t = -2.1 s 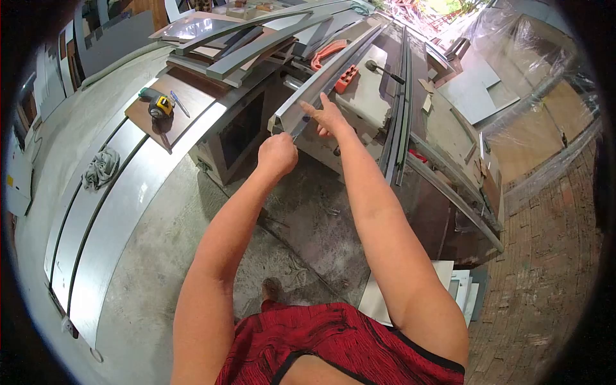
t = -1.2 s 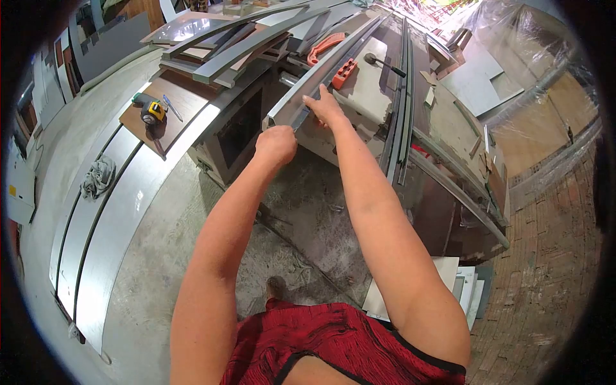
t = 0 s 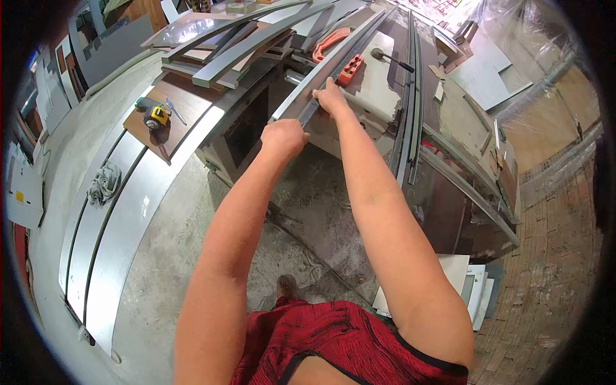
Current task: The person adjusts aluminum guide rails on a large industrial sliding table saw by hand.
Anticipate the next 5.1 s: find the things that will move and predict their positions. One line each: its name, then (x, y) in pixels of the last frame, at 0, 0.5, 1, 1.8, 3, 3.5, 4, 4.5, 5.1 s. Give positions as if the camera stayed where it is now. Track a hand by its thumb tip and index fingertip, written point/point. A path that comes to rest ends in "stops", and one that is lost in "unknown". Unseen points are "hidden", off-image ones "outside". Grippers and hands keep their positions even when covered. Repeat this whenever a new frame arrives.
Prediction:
long gray aluminum bar: (340, 65) (340, 64) (340, 63) (343, 62) (412, 44) (438, 102) (415, 119) (415, 130) (438, 124)
left hand: (305, 140)/(291, 137) (306, 134)/(288, 140) (291, 134)/(288, 135) (290, 135)/(288, 135) (292, 132)/(286, 133) (408, 151)/(392, 165) (437, 193)/(436, 192) (434, 238)/(430, 227) (454, 219)/(451, 210)
right hand: (314, 93)/(330, 81) (316, 90)/(332, 78) (317, 87)/(330, 78) (320, 83)/(335, 73) (421, 55)/(428, 56) (475, 164)/(469, 148) (454, 172)/(439, 163) (431, 156)/(430, 150) (447, 150)/(449, 152)

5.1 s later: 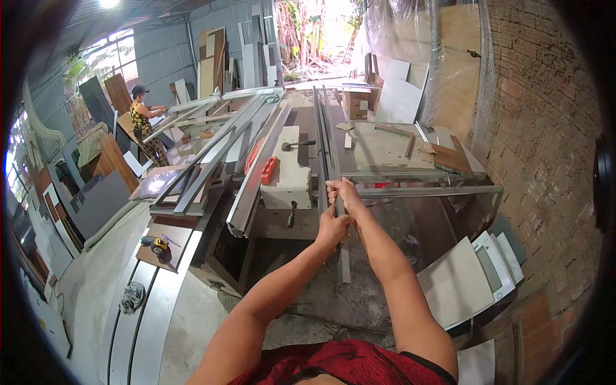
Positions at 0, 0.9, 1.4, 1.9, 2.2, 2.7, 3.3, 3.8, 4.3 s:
long gray aluminum bar: (212, 164) (212, 164) (212, 164) (208, 164) (210, 160) (196, 176) (208, 227) (210, 257) (203, 304)
left hand: (349, 217)/(347, 214) (343, 215)/(336, 215) (273, 200)/(267, 193) (188, 208)/(185, 203) (193, 204)/(188, 198) (180, 209)/(181, 209) (170, 314)/(174, 292) outside/(191, 362) outside
right hand: (328, 182)/(334, 182) (338, 259)/(344, 239) (336, 252)/(348, 236) (339, 231)/(359, 214) (296, 231)/(310, 211) (231, 234)/(239, 227) (200, 211)/(205, 221) (200, 264)/(205, 266) (188, 334)/(201, 324)

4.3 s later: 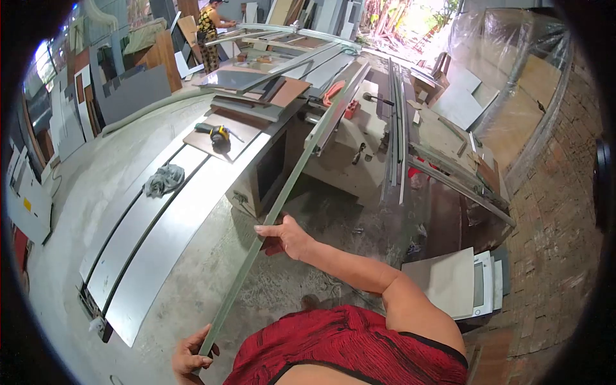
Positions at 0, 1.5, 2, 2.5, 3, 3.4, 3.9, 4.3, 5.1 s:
long gray aluminum bar: (285, 197) (250, 264) (250, 263) (263, 249) (269, 240) (274, 234) (280, 226) (278, 222) (291, 208)
left hand: (208, 362)/(210, 328) outside/(188, 365) outside/(192, 359) (242, 313)/(230, 271) (244, 294)/(246, 255) (248, 288)/(251, 249) (255, 278)/(258, 237) (254, 277)/(256, 237) (270, 259)/(273, 220)
right hand: (259, 226)/(267, 220) (272, 194)/(306, 170) (277, 211)/(306, 176) (281, 206)/(307, 173) (285, 202)/(309, 169) (289, 197)/(313, 163) (292, 191)/(316, 163) (290, 187)/(314, 161) (298, 174)/(322, 151)

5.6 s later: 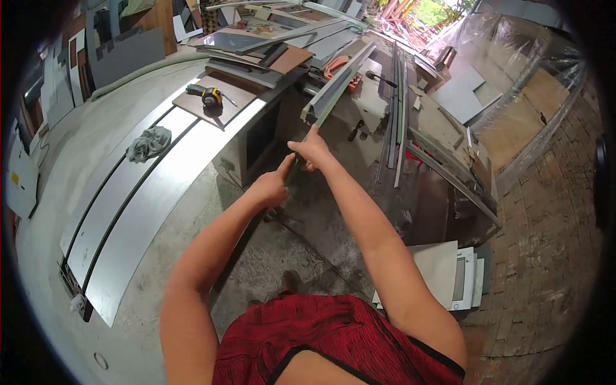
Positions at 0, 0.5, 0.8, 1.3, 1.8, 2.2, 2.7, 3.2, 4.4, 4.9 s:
long gray aluminum bar: (297, 156) (301, 140) (309, 132) (313, 132) (313, 130) (321, 117) (328, 105) (334, 98) stops
left hand: (282, 192)/(289, 157) (288, 169)/(295, 137) (296, 159)/(303, 129) (303, 161)/(296, 127) (293, 174)/(295, 141) (305, 155)/(305, 130) (308, 145)/(307, 122) (312, 138)/(307, 134) (300, 169)/(296, 136) (300, 162)/(295, 140)
right hand: (292, 145)/(321, 125) (299, 135)/(322, 116) (308, 127)/(327, 111) (317, 118)/(332, 107) (320, 112)/(332, 103) (313, 115)/(331, 105) (310, 118)/(332, 104) (319, 115)/(333, 106) (328, 97)/(338, 91) (331, 96)/(338, 90)

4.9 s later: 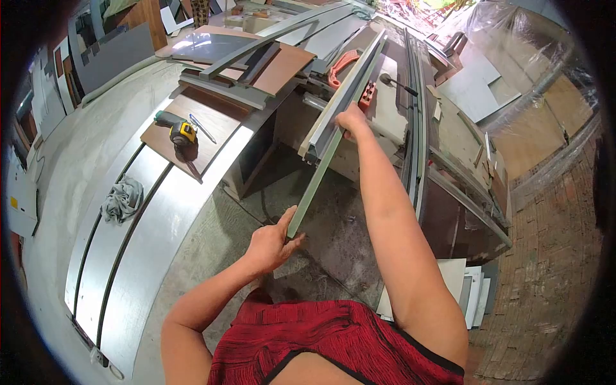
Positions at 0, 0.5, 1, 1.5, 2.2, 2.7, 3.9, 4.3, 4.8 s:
long gray aluminum bar: (342, 128) (342, 124) (342, 123) (353, 110) (356, 101) (356, 100) (355, 93) stops
left hand: (299, 238)/(291, 205) (302, 234)/(293, 201) (305, 223)/(300, 196) (321, 190)/(314, 180) (331, 170)/(318, 168) (333, 166)/(316, 164) (326, 155)/(312, 161) stops
right hand: (339, 121)/(347, 110) (340, 117)/(350, 107) (341, 117)/(359, 102) (330, 132)/(353, 115) (328, 142)/(353, 121) (330, 132)/(355, 116) (334, 118)/(354, 108) (340, 113)/(355, 103) (339, 104)/(358, 99)

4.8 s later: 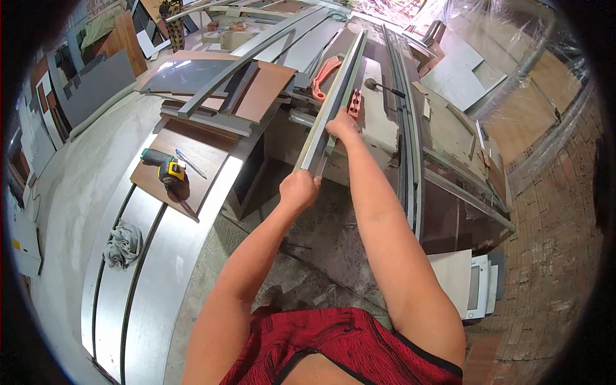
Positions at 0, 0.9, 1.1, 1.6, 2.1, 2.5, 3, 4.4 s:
long gray aluminum bar: (344, 104) (341, 102) (341, 102) (342, 102) (341, 104) (347, 123) (337, 157) (346, 230)
left hand: (319, 179)/(307, 185) (319, 178)/(309, 183) (319, 178)/(308, 184) (320, 178)/(305, 184) (319, 178)/(307, 182) (305, 161)/(307, 175) (316, 222)/(309, 211) outside/(251, 379)
right hand: (327, 120)/(345, 112) (329, 109)/(345, 104) (329, 109)/(345, 104) (331, 115)/(346, 107) (324, 143)/(333, 124) (296, 223)/(327, 184) (323, 245)/(323, 221) (341, 254)/(322, 260)

